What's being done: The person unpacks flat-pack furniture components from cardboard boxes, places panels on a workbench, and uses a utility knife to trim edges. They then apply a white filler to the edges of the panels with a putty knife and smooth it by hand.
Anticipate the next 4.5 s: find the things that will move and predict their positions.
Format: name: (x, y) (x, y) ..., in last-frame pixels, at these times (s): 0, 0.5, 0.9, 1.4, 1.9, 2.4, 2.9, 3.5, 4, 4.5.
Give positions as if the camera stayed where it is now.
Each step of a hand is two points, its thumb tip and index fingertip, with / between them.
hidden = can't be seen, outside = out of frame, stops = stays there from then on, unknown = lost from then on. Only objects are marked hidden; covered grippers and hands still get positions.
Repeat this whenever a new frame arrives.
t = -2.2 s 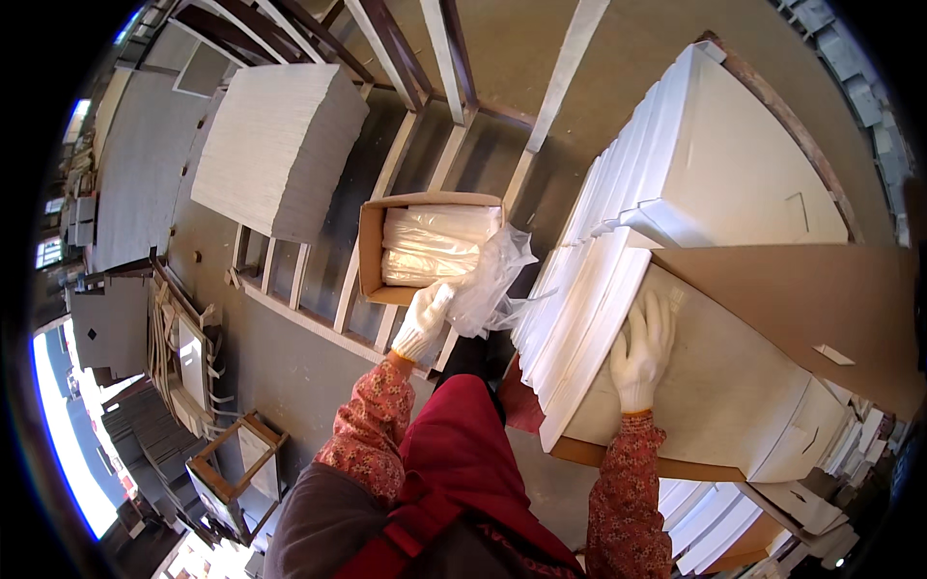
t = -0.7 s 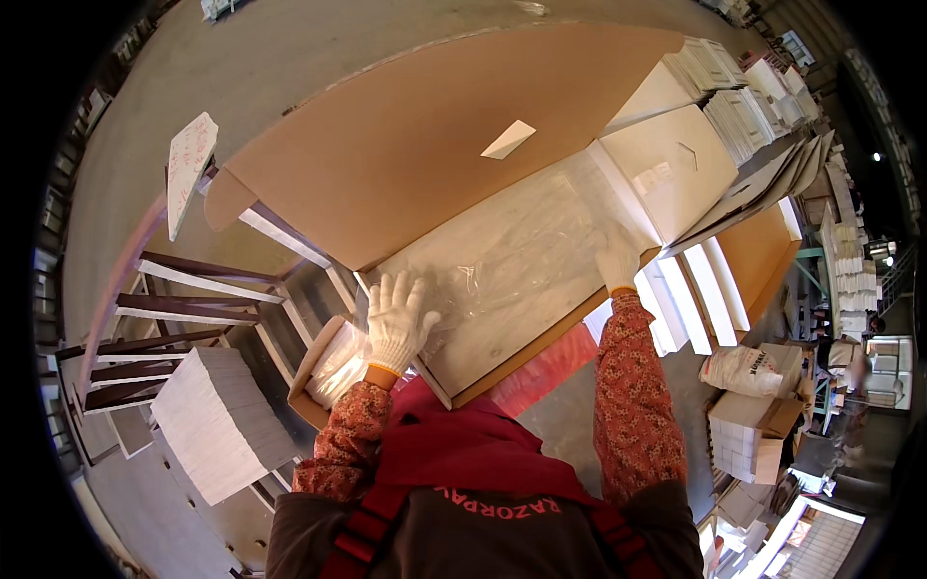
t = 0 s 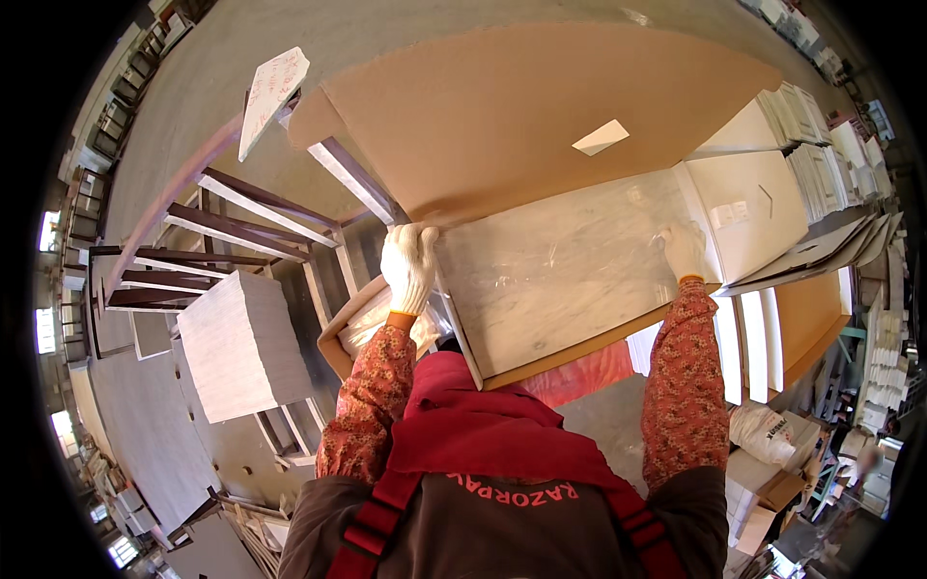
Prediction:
clear plastic sheet: (558, 268) (572, 263) (572, 261) (578, 265) (575, 270) (572, 271) (572, 263) (564, 267) (571, 254) (577, 254)
left hand: (431, 232)/(425, 233) (475, 319)/(477, 307) (478, 326)/(476, 317) (481, 315)/(480, 306) (489, 341)/(489, 336) (495, 365)/(495, 341) (501, 355)/(493, 322) (489, 311)/(476, 261) (484, 310)/(472, 250) (484, 310)/(467, 250)
right hand: (666, 231)/(669, 226) (681, 269)/(685, 266) (675, 283)/(677, 279) (685, 270)/(686, 271) (688, 285)/(689, 286) (690, 288)/(690, 289) (591, 283)/(605, 256) (597, 227)/(615, 204) (619, 211)/(638, 195) (676, 244)/(695, 239)

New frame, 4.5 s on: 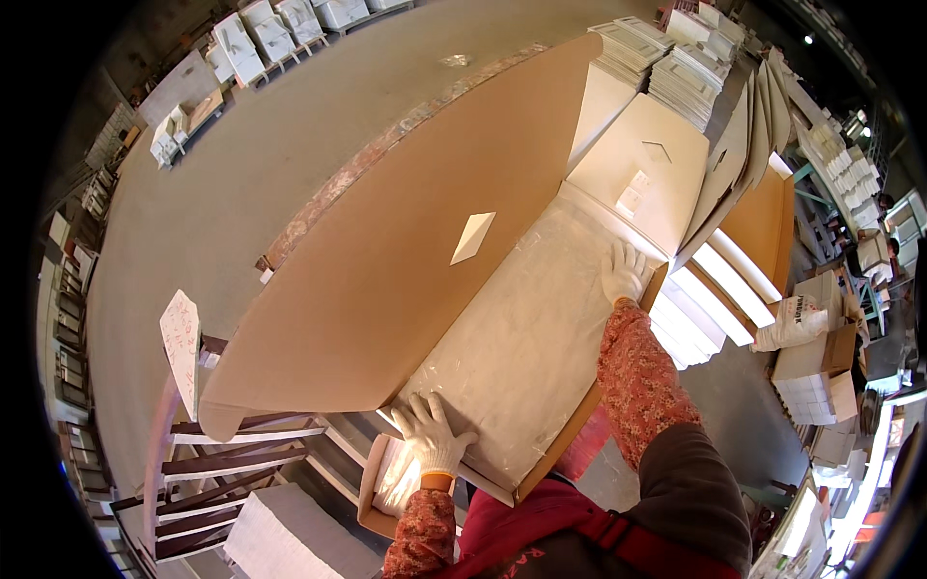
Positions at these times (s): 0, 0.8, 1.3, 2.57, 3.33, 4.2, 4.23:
clear plastic sheet: (524, 333) (544, 354) stops
left hand: (475, 434)/(427, 394) (521, 572)/(508, 574) outside unknown
right hand: (606, 257)/(620, 238) (638, 466)/(635, 459) (600, 480)/(589, 476) unknown

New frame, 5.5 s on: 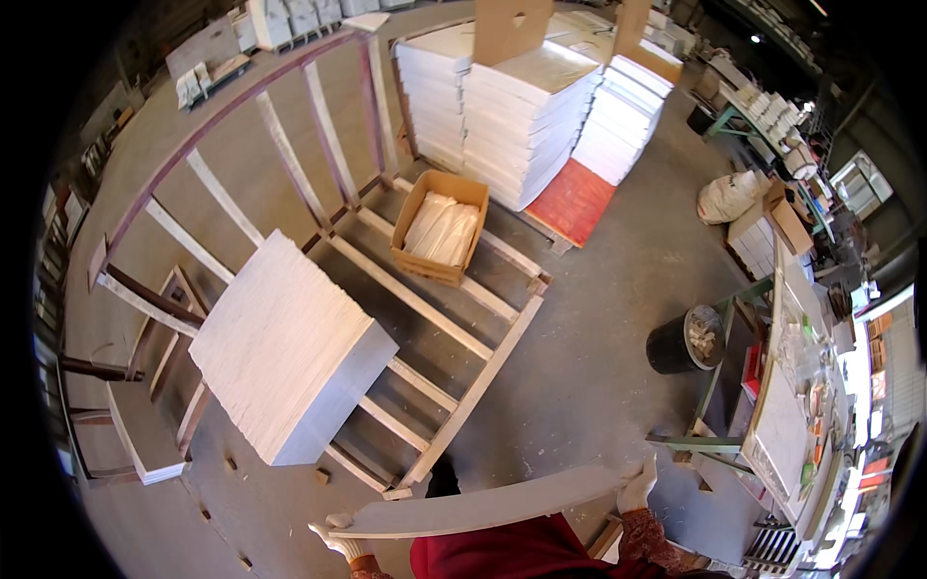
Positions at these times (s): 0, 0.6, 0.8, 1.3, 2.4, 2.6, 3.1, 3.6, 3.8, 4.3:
white marble panel: (485, 507) (681, 524) (704, 504) (760, 483) (755, 450) (748, 451) (750, 446) stops
left hand: (305, 526)/(337, 533) (522, 415)/(539, 430) (592, 347)/(596, 368) (710, 332)/(701, 335) (732, 361)/(709, 362) (741, 370)/(722, 367) (747, 380)/(731, 380) (741, 391)/(727, 381) (732, 409)/(718, 403) (734, 437)/(715, 430)
right hand: (653, 450)/(638, 469) (768, 549)/(757, 550) (775, 551)/(768, 543) (811, 528)/(806, 522) (802, 472)/(798, 472) (772, 512)/(764, 514) (769, 500)/(759, 503) (797, 487)/(797, 489) (790, 488)/(792, 488) (816, 481)/(812, 484)

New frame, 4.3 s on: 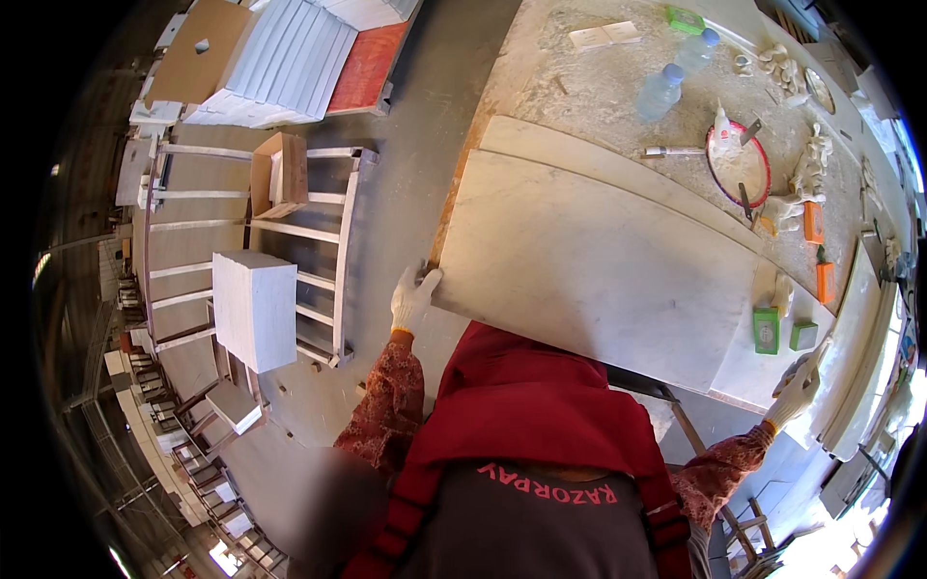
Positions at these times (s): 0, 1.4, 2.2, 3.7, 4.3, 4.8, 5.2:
loose white wiping glove: (795, 375) (691, 333) (730, 269) (679, 230) (448, 243) (450, 250) (461, 256)
left hand: (440, 266)/(424, 258) (487, 174)/(475, 161) (487, 158)/(471, 145) (467, 156)/(459, 143) (410, 202)/(420, 205) (397, 267)/(402, 273) (408, 238)/(416, 239)
right hand: (804, 366)/(802, 365) (666, 306)/(700, 307) (703, 267)/(729, 258) (629, 228)/(669, 211) (426, 281)/(435, 253) (432, 289)/(445, 259) (456, 293)/(469, 264)

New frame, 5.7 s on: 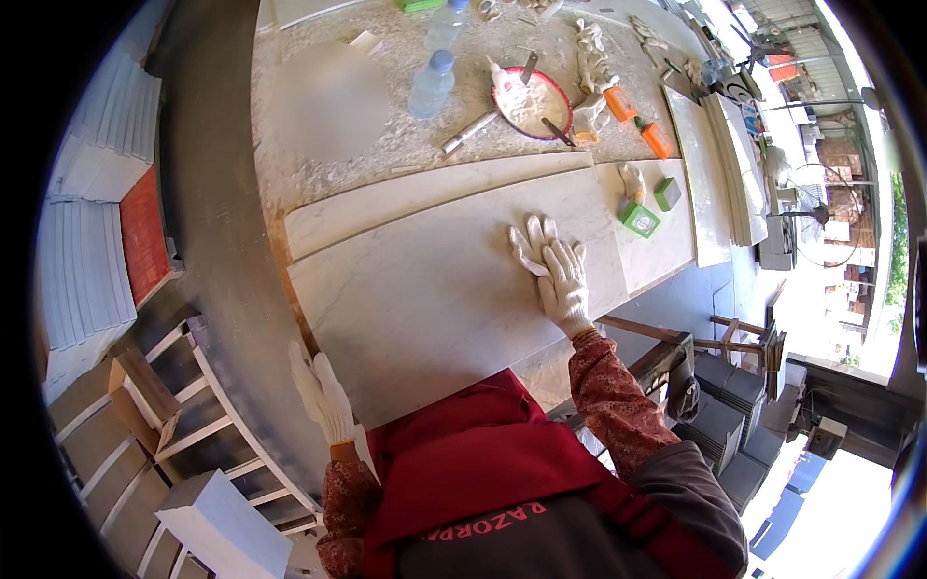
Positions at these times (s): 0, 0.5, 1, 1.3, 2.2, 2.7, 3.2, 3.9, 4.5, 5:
white marble panel: (456, 287) (492, 270) (504, 258) (482, 265) (491, 291) (470, 282) (486, 272) (493, 268) (506, 274) (505, 266)
loose white wiping glove: (539, 249) (629, 199) (635, 193) stops
flat metal scraper blade: (556, 130) (556, 130) (556, 130) (556, 130) (556, 130) (556, 130) (556, 130) (548, 126) (543, 115) (550, 109)
left hand: (319, 358)/(293, 346) (337, 341)/(303, 337) (321, 350)/(291, 357) (327, 367)/(297, 371) (356, 403)/(332, 420) (354, 425)/(341, 444) (387, 362)/(345, 394) (509, 146)/(491, 169) (507, 152)/(491, 169) (502, 149)/(494, 168)
right hand: (545, 275)/(551, 249) (629, 222)/(643, 202) (575, 252)/(597, 225) (574, 244)/(595, 219) (606, 198)/(602, 216) (585, 173)/(583, 194) (564, 167)/(562, 185) (546, 138)/(548, 134) (552, 119)/(548, 117) (555, 117)/(549, 113)

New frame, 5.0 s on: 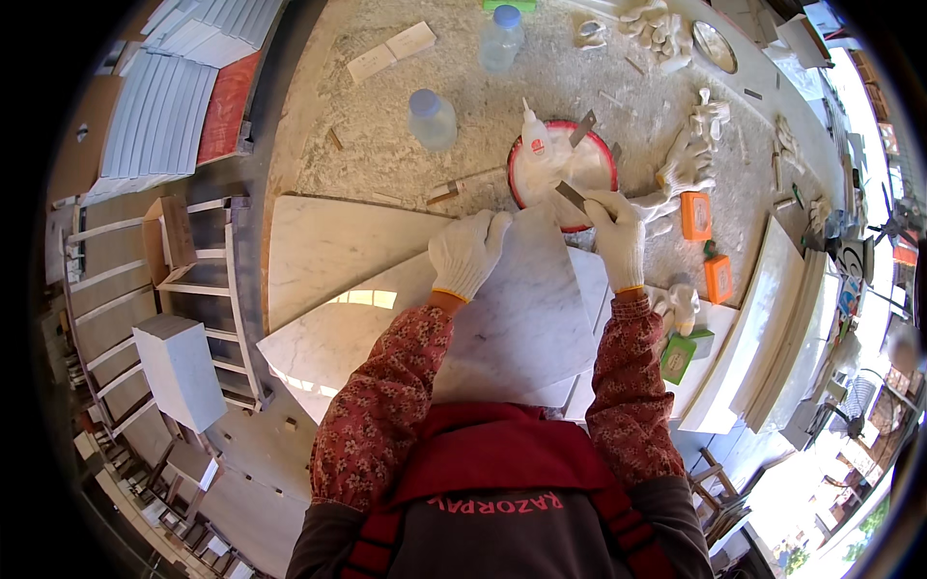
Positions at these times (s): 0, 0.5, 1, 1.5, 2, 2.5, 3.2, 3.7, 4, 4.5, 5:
flat metal scraper blade: (574, 197) (568, 212) (562, 211) (579, 191) (549, 192) (559, 195) (577, 202) (577, 202) (577, 202) (577, 202) hidden
small white glue bottle with red label: (535, 135) (535, 135) (535, 135) (535, 135) (535, 135) (535, 135) (585, 205) (570, 228) (569, 228) (568, 227) (564, 162)
left hand: (504, 216)/(491, 230) (501, 218)/(492, 226) (501, 217)/(492, 225) (503, 217)/(493, 228) (504, 218)/(495, 226) (504, 217)/(494, 230) (503, 216)/(494, 230) (504, 215)/(493, 228) (504, 216)/(495, 227) (505, 215)/(494, 228) (523, 226)/(494, 228)
right hand: (592, 203)/(590, 195) (591, 226)/(591, 218) (582, 222)/(580, 215) (599, 203)/(599, 198) (578, 204)/(576, 197) (554, 167)/(571, 156) (588, 211)/(592, 195) (576, 239)/(586, 221) (573, 236)/(583, 219) (572, 234)/(581, 219) (559, 164)/(572, 151)

